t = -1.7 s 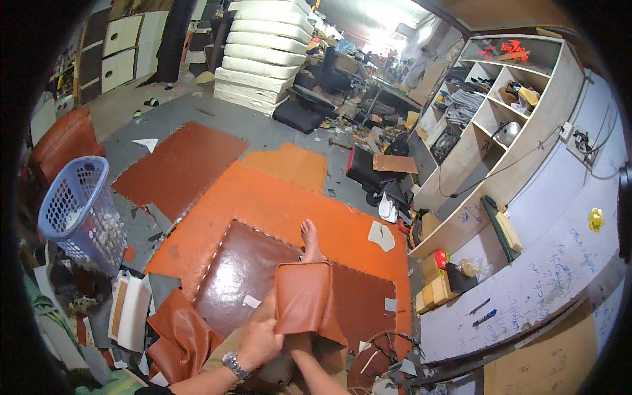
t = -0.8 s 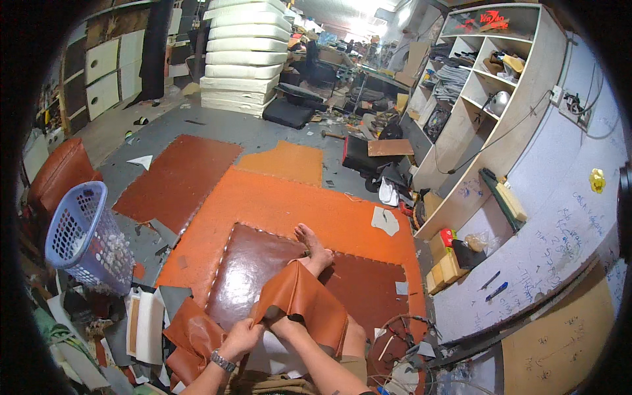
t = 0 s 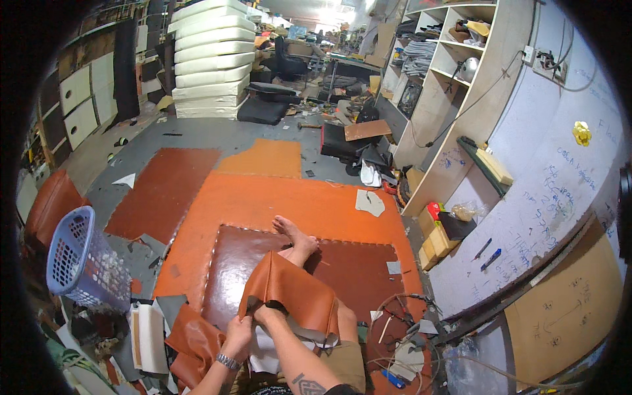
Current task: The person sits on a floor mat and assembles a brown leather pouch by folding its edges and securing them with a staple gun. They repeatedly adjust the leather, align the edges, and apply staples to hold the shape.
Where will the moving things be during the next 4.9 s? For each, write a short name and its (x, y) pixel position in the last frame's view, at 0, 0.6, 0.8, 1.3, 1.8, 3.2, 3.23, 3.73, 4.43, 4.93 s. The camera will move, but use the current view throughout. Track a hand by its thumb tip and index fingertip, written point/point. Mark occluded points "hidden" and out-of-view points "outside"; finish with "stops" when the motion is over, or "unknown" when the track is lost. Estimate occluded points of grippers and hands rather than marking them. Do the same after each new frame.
brown leather-covered cushion: (288, 296) (284, 312) (286, 312) (307, 320) (334, 332) (349, 337) (350, 336) (289, 313) (291, 292) (286, 290)
left hand: (249, 313)/(253, 319) (238, 348)/(240, 338) (241, 342)/(242, 338) (327, 383)/(309, 383) outside/(357, 393) (298, 321)/(310, 327) (300, 324)/(313, 332) (238, 296)/(233, 287) (279, 291)/(278, 271) (275, 304)/(276, 288)
right hand: (236, 303)/(248, 297) (278, 369)/(279, 352) (325, 333)/(317, 315) (314, 286)/(314, 270) (369, 326)/(364, 326) (388, 327)/(388, 317) (394, 325)/(391, 318) (319, 271)/(317, 274) (275, 328)/(286, 290) (317, 295)/(304, 278)

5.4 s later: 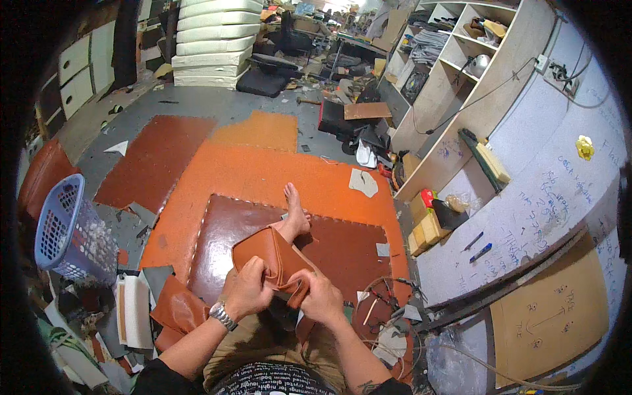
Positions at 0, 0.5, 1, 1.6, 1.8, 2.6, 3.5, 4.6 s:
brown leather-covered cushion: (272, 269) (271, 283) (281, 290) (285, 286) (280, 284) (274, 283) (276, 289) (280, 279)
left hand: (265, 281)/(265, 273) (276, 300)/(274, 291) (256, 323)/(257, 308) (261, 311)/(262, 298) (261, 308)/(262, 297) (265, 311)/(262, 304) (265, 317)/(264, 313) (284, 301)/(282, 294)
right hand: (296, 294)/(288, 282) (297, 312)/(295, 289) (282, 322)/(287, 299) (320, 334)/(290, 292) (276, 323)/(288, 285) (286, 306)/(288, 295) (289, 312)/(293, 313) (301, 302)/(297, 291)

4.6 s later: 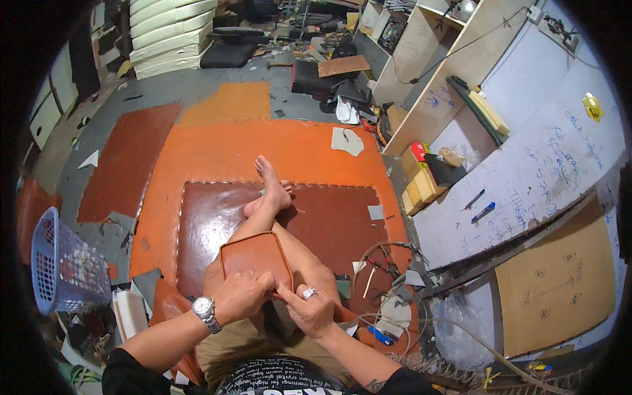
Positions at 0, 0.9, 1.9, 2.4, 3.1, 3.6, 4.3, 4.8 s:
brown leather-covered cushion: (259, 272) (274, 270) (277, 276) (274, 280) (267, 277) (251, 273) (286, 282) (291, 273)
yellow and black staple gun: hidden (361, 334) (372, 290) (305, 308) (364, 282) hidden hidden hidden
left hand: (268, 295)/(264, 287) (274, 283)/(284, 260) (296, 287)/(304, 259) (294, 289)/(305, 261) (284, 289)/(297, 262) (281, 280)/(288, 273) (255, 359)/(258, 337) (265, 297)/(259, 268)
right hand: (286, 294)/(279, 284) (280, 300)/(276, 293) (361, 316)/(365, 310) (308, 333)/(312, 312) (355, 305)/(362, 292) (343, 310)/(348, 301) (326, 225)/(308, 228) (301, 264)/(310, 245)

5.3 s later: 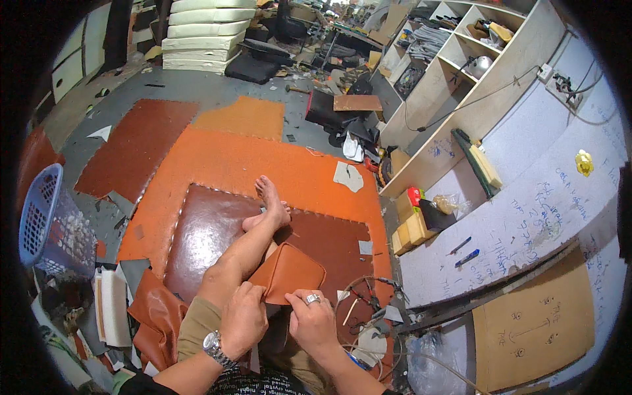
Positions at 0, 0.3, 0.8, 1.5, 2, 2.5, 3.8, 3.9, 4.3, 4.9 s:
brown leather-covered cushion: (286, 284) (285, 286) (285, 291) (282, 285) (272, 280) (279, 280) stops
left hand: (260, 302)/(262, 294) (264, 303)/(264, 297) (280, 315)/(273, 301) (279, 267)/(274, 261) (255, 290)/(263, 268) (266, 290)/(271, 268) (254, 291)/(252, 263) (254, 295)/(251, 267) (257, 298)/(254, 269) (251, 298)/(256, 277)
right hand: (292, 309)/(290, 296) (287, 298)/(287, 294) (297, 314)/(299, 306) (266, 295)/(268, 296) (262, 312)/(268, 300) (296, 290)/(306, 275) (265, 304)/(266, 268) (268, 307)/(266, 270) (274, 298)/(270, 286) (267, 301)/(265, 290)

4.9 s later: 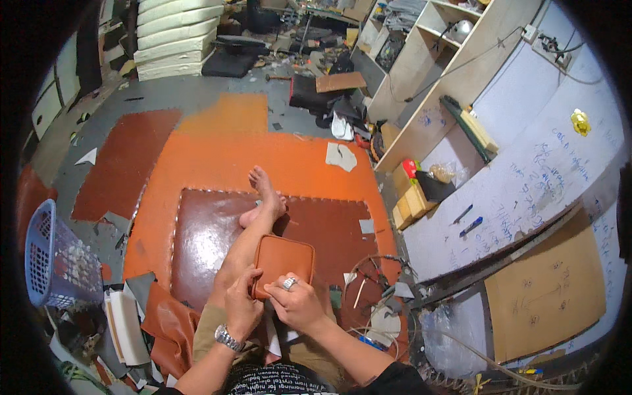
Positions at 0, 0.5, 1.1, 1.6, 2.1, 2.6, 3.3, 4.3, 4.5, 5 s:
brown leather-covered cushion: (282, 272) (280, 278) (283, 278) (285, 277) (284, 276) (287, 277) (273, 269) (254, 305) (259, 291) (255, 285)
yellow and black staple gun: hidden hidden hidden hidden (311, 319) (292, 313) (336, 330) hidden hidden hidden
metal scissors: hidden (386, 295) (386, 295) (386, 295) (386, 295) (386, 295) (386, 295) (383, 303) (366, 303) (310, 255)
left hand: (256, 296)/(257, 274) (262, 279)/(265, 263) (272, 288)/(273, 262) (279, 290)/(277, 262) (279, 291)/(282, 260) (276, 290)/(282, 259) (256, 284)/(253, 248) (233, 336)/(196, 312) (236, 320)/(204, 286) (215, 282)/(193, 254)
right hand: (271, 297)/(267, 286) (268, 308)/(264, 295) (341, 331)/(346, 328) (339, 346)/(344, 344) (298, 338)/(301, 319) (285, 330)/(291, 312) (331, 339)/(344, 330) (361, 308)/(368, 308) (362, 295)/(362, 298) (297, 262)/(305, 250)

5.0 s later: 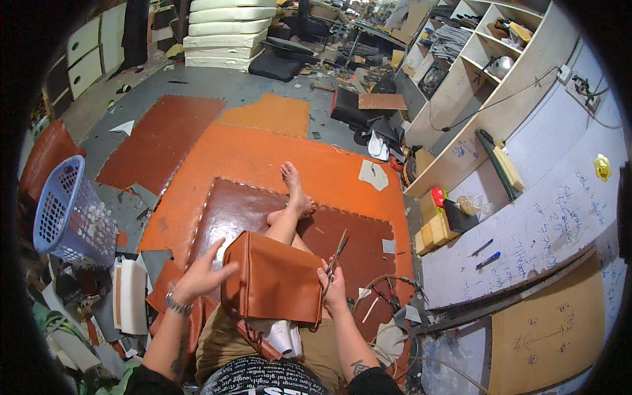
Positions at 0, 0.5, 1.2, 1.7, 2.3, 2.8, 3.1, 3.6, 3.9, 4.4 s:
brown leather-covered cushion: (275, 281) (276, 287) (283, 273) (296, 271) (304, 282) stops
metal scissors: (334, 263) (334, 266) (338, 255) (322, 346) (328, 345) (323, 330) (322, 326) (319, 322) (322, 332) (320, 315)
left hand: (238, 270)/(220, 240) (254, 255)/(246, 243) (269, 266)/(242, 243) (292, 265)/(268, 239) (308, 285)/(284, 250) (301, 282)/(280, 248) (300, 283)/(279, 247) (298, 282)/(279, 247) (300, 286)/(280, 250) (301, 287)/(282, 251)
right hand: (319, 268)/(327, 258) (317, 274)/(329, 263) (325, 273)/(336, 260) (326, 373)/(328, 349) (313, 356)/(325, 340) (303, 346)/(314, 336) (302, 342)/(310, 338) (300, 343)/(311, 340) (302, 348)/(317, 337) (301, 334)/(322, 320)

